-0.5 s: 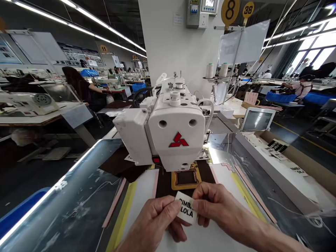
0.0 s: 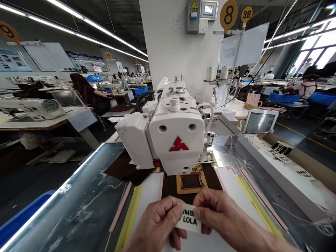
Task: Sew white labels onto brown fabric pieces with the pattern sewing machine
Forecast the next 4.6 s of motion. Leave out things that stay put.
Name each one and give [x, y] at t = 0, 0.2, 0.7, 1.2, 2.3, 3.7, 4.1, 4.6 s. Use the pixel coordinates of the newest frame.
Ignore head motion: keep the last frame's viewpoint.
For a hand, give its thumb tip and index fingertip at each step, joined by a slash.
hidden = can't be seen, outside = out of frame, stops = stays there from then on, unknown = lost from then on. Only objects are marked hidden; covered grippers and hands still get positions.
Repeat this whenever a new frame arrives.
white BIMBA Y LOLA label: [189, 218] [196, 192] [191, 180] [191, 179] [185, 180] stops
brown fabric piece: [190, 187] [190, 187] [190, 187] [190, 187] [186, 187] [185, 190] [185, 192] [185, 195]
left hand: [184, 203]/[187, 218] [175, 195]/[179, 196] [175, 198]/[184, 187] [181, 204]/[187, 187] [180, 204]/[187, 187] [171, 204]/[181, 189] stops
right hand: [193, 213]/[197, 219] [199, 187]/[201, 191] [195, 177]/[196, 179] unknown

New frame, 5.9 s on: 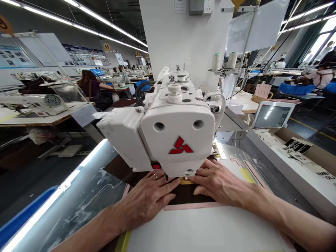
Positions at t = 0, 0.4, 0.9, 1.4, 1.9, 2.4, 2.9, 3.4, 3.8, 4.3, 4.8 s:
white BIMBA Y LOLA label: [186, 178] [182, 181] [185, 180] [185, 183] [181, 181] [178, 184] [178, 183] [177, 184] [177, 184] [177, 180] [178, 179]
brown fabric piece: [185, 190] [184, 197] [184, 200] [183, 200] [180, 200] [180, 200] [182, 198] [182, 198] [181, 199] [181, 190] [181, 188]
left hand: [172, 193]/[183, 179] [153, 207]/[167, 192] [177, 213]/[186, 186] [175, 209]/[187, 189] [173, 210]/[183, 190] [171, 210]/[186, 188] [173, 212]/[186, 188] [174, 211]/[187, 187] [172, 211]/[186, 188] [174, 199]/[183, 179] [175, 197]/[182, 180]
right hand: [193, 191]/[190, 184] [215, 193]/[205, 185] [190, 218]/[182, 194] [193, 206]/[186, 192] [186, 219]/[182, 192] [203, 218]/[193, 190] [226, 208]/[216, 190] [225, 207]/[216, 190] [224, 206]/[216, 191] [227, 206]/[218, 187] [228, 205]/[219, 187]

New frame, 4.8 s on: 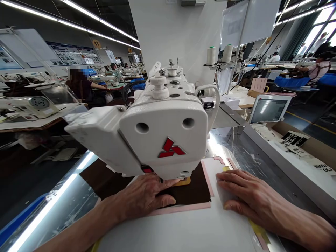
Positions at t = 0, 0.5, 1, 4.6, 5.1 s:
white BIMBA Y LOLA label: [174, 180] [179, 180] [99, 181] stops
brown fabric piece: [177, 190] [180, 192] [188, 198] hidden [90, 191]
left hand: [172, 200]/[179, 180] [176, 203]/[184, 182] [166, 220]/[169, 198] unknown
right hand: [227, 204]/[217, 186] [228, 201]/[220, 185] [225, 210]/[215, 193] outside [231, 190]/[231, 194]

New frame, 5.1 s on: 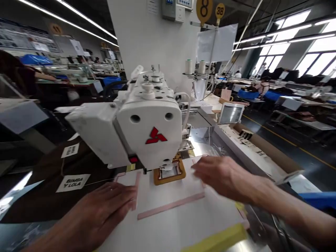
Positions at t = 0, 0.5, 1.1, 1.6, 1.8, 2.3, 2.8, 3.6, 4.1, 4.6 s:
right hand: [200, 172]/[200, 176] [181, 242]/[171, 209] [190, 199]/[195, 209] [181, 231]/[173, 196] [183, 244]/[172, 190] [166, 245]/[166, 189] [173, 245]/[168, 187] [168, 238]/[165, 182] [170, 240]/[164, 183] [169, 235]/[162, 181]

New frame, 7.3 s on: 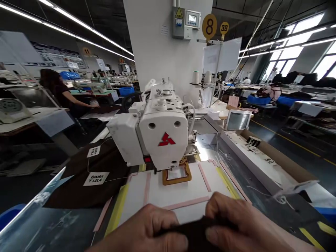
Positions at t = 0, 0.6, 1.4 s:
brown fabric piece: [195, 237] [192, 210] [177, 202]
right hand: [208, 231]/[212, 230] [195, 180]/[195, 187] [196, 163]/[195, 165]

